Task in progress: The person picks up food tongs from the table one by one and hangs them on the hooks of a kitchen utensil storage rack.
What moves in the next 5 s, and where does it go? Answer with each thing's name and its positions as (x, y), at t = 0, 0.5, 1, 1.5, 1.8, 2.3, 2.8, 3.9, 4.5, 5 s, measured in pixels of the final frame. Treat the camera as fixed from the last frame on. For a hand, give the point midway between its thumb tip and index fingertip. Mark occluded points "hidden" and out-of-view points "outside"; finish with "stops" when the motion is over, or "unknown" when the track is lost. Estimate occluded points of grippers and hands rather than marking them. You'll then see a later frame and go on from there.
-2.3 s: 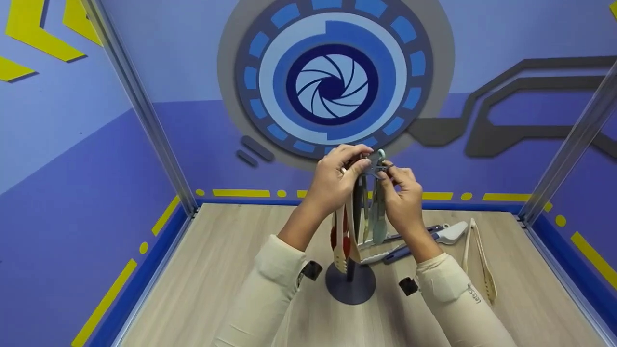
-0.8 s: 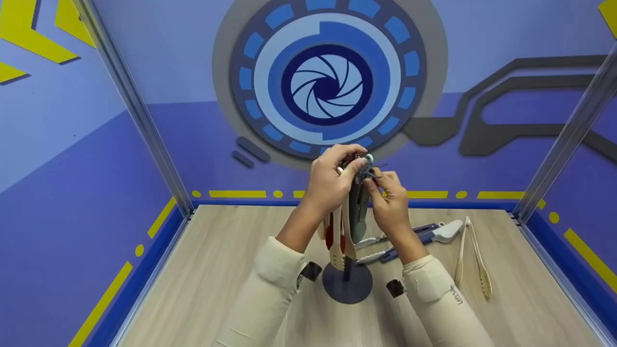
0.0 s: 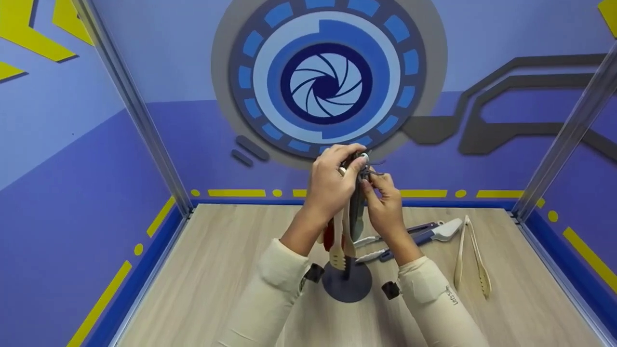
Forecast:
white-tipped tongs with hanging loop: (384, 243) (384, 243) (384, 243) (384, 243) (384, 243) (384, 243) (391, 236) (392, 234) (387, 237) (392, 231)
right hand: (365, 180) (369, 178) (413, 171) (418, 192) (412, 219) (406, 239) (402, 241) (405, 236) (400, 237) (401, 228)

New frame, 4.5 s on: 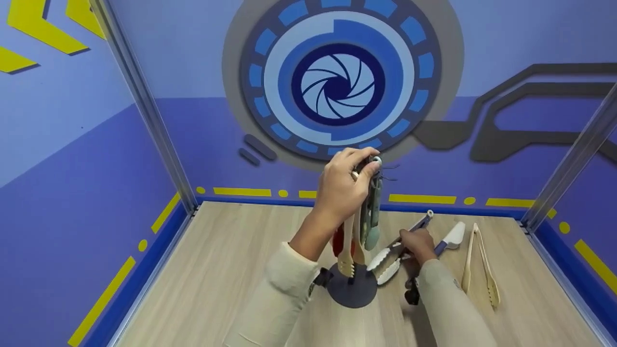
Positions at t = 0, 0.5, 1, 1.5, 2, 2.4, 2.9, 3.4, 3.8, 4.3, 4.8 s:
white-tipped tongs with hanging loop: (402, 246) (405, 239) (408, 230) (404, 224) (401, 222) (401, 220) (402, 220) (398, 217) (400, 218) (398, 216) (389, 212)
right hand: (407, 243) (408, 233) (413, 218) (408, 212) (405, 215) (404, 216) (404, 217) (401, 217) (403, 217) (401, 217) (391, 220)

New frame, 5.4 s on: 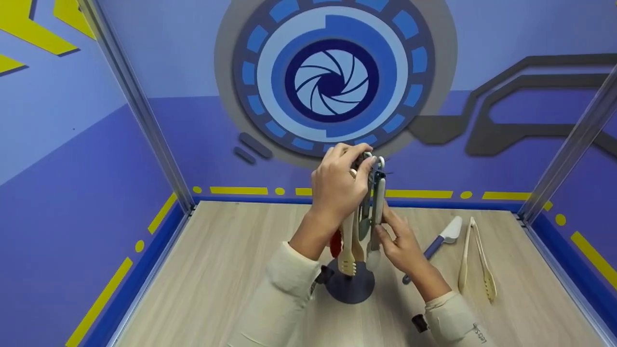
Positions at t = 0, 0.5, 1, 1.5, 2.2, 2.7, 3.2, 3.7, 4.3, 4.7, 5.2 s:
right hand: (379, 216) (377, 215) (378, 216) (384, 219) (409, 219) (422, 223) (432, 224) (452, 222) (436, 241) (433, 245) (422, 258)

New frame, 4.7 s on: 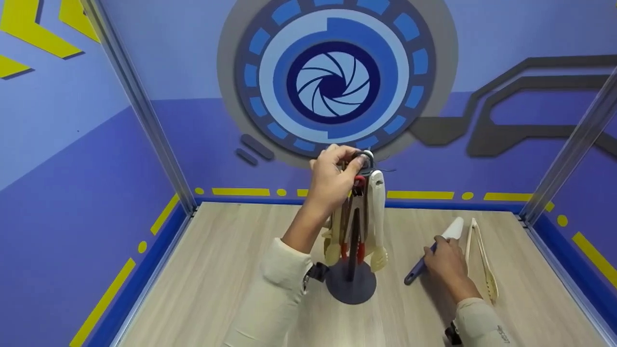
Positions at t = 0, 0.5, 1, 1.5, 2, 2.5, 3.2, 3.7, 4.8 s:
blue-handled tongs with white tips: (431, 252) (426, 251) (423, 252) (426, 252) (423, 251) (416, 247) (427, 228) (407, 223) (402, 205)
right hand: (435, 246) (423, 259) (421, 263) (419, 260) (414, 254) (409, 254) (416, 231) (407, 223) (401, 200)

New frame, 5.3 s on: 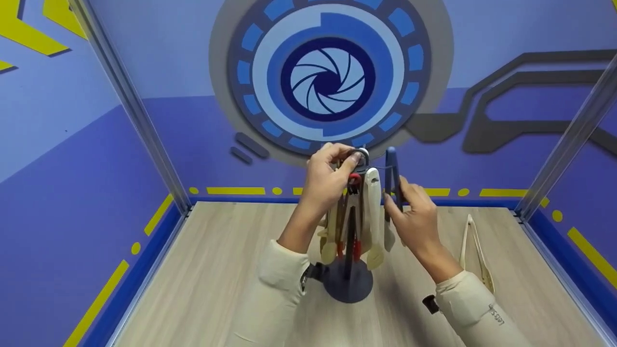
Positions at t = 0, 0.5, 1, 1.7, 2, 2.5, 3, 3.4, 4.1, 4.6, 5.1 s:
blue-handled tongs with white tips: (392, 196) (390, 196) (391, 198) (395, 198) (390, 197) (385, 197) stops
right hand: (393, 190) (391, 190) (393, 191) (393, 192) (390, 194) (379, 198) (372, 199) (373, 199) (377, 202) (376, 202) (382, 203)

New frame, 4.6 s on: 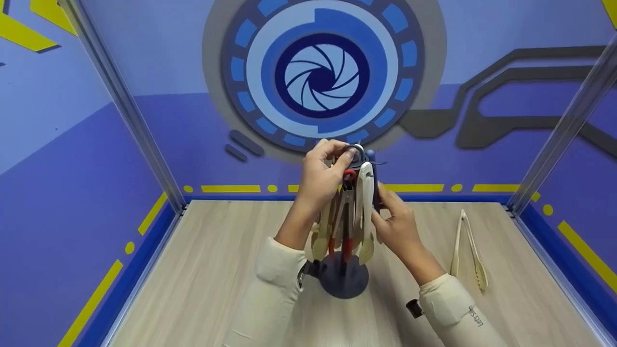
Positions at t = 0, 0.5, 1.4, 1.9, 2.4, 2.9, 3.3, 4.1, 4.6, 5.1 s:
beige slotted tongs: (469, 250) (469, 250) (469, 250) (469, 245) (465, 243) (463, 242) (463, 241) (462, 240) (461, 241) (466, 234)
right hand: (371, 197) (377, 199) (448, 213) (467, 242) (464, 252) (462, 255) (463, 253) (462, 251) (460, 252) (463, 241)

